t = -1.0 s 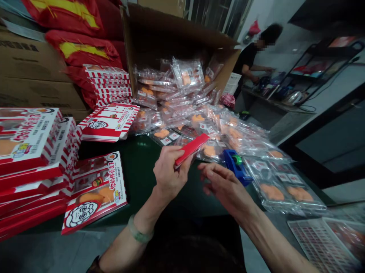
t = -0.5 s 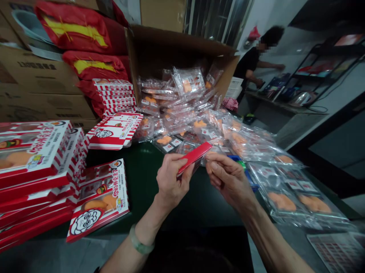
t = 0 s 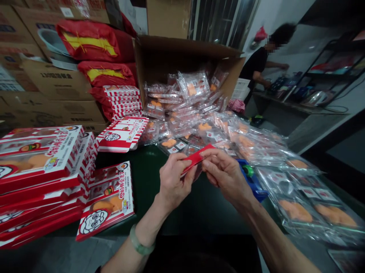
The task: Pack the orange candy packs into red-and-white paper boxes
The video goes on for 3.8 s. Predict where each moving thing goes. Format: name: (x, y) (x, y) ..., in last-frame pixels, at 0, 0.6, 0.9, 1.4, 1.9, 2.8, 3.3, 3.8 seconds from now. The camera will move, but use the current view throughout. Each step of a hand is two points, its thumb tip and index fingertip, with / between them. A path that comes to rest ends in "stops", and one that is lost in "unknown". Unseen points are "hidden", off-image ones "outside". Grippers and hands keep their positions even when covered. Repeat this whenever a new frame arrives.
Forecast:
red-and-white paper candy box: (194, 162) (189, 169) (190, 171) (194, 184) (196, 186) (193, 184) (199, 185) (189, 195)
left hand: (193, 167)/(193, 164) (185, 152)/(186, 152) (187, 148)/(189, 149) (192, 154)/(193, 153) (193, 155)/(194, 153) (196, 170)/(187, 161) (199, 176)/(188, 165) (189, 161)/(185, 161)
right hand: (202, 161)/(201, 157) (211, 164)/(200, 151) (213, 171)/(201, 152) (211, 168)/(200, 149) (207, 172)/(199, 152) (208, 186)/(198, 156) (217, 152)/(210, 161) (206, 173)/(207, 182)

